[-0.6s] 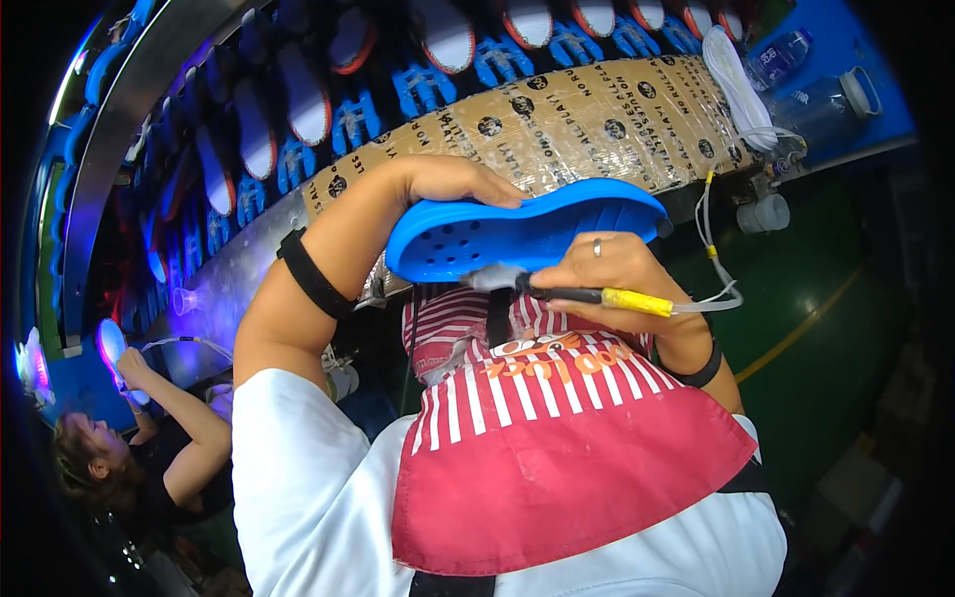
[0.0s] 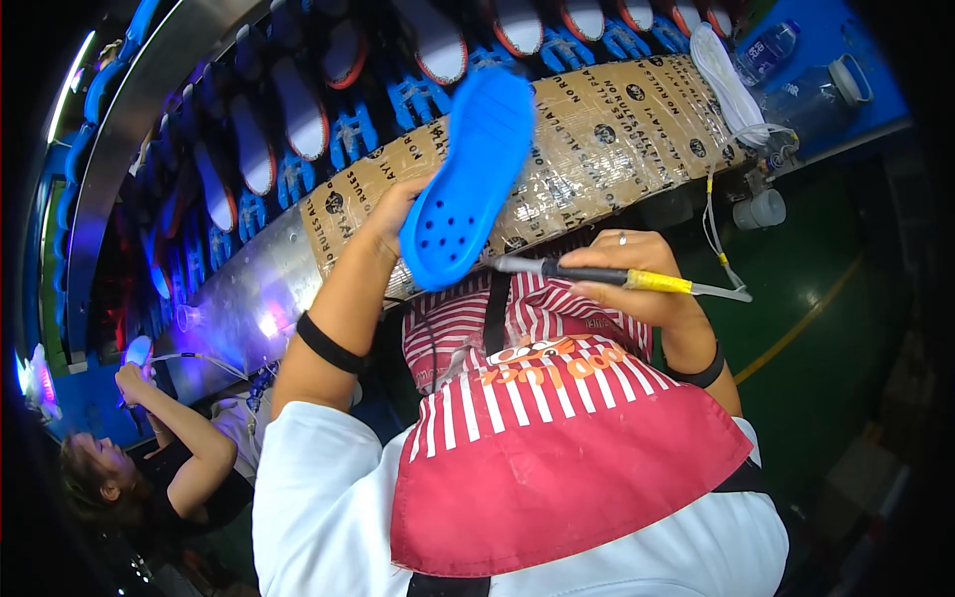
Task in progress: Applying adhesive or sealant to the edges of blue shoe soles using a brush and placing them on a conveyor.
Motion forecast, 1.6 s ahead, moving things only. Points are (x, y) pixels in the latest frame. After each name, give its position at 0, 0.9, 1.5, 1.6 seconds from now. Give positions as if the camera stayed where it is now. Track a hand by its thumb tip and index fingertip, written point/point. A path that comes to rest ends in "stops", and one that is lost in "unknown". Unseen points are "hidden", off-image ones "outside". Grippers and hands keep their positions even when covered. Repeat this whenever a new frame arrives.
blue shoe sole: (472, 176) (490, 175) (500, 147) (502, 144)
black and yellow glue brush with tube: (594, 275) (611, 221) (560, 191) (555, 189)
left hand: (444, 177)/(468, 176) (431, 199)/(493, 177) (431, 195)/(489, 159) (432, 193)/(489, 159)
right hand: (578, 295)/(570, 265) (595, 223)/(588, 201) (539, 189)/(544, 158) (535, 192)/(540, 162)

